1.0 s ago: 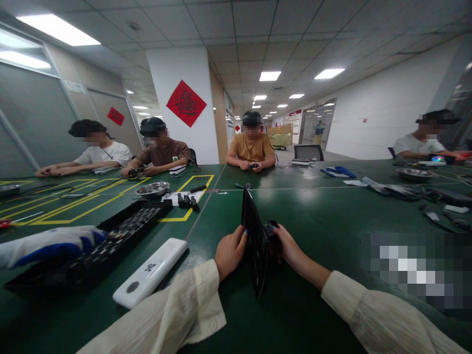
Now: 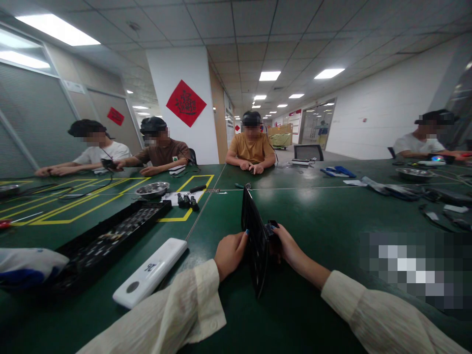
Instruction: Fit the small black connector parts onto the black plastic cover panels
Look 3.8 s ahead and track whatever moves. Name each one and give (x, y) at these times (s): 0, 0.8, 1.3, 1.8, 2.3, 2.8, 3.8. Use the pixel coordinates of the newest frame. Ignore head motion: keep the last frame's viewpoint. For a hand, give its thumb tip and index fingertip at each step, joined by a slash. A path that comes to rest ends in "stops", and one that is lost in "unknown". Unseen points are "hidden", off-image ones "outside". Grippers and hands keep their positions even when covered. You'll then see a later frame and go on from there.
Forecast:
left hand: (248, 232)/(249, 248) (247, 234)/(247, 243) (247, 233)/(247, 244) (247, 233)/(247, 243) (246, 234)/(247, 235) (246, 233)/(246, 235) (246, 233)/(247, 239)

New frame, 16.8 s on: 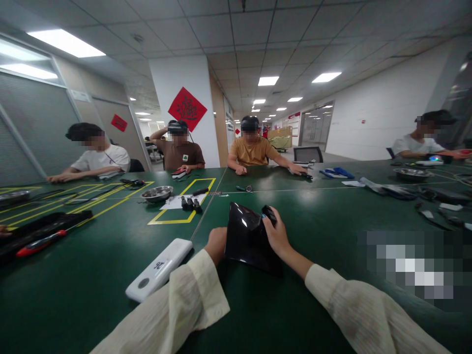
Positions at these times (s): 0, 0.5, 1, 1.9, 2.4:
glossy black plastic cover panel: (249, 238) (248, 242) (241, 242) (265, 233) (295, 223)
small black connector part: (268, 215) (255, 216) (249, 216) (264, 213) (295, 205)
left hand: (232, 234)/(233, 233) (209, 218)/(207, 221) (215, 213)/(217, 216) (221, 222)/(223, 224) (224, 221)/(226, 226)
right hand: (264, 217)/(266, 208) (250, 220)/(254, 209) (236, 246)/(241, 228) (233, 253)/(235, 235) (271, 231)/(268, 223)

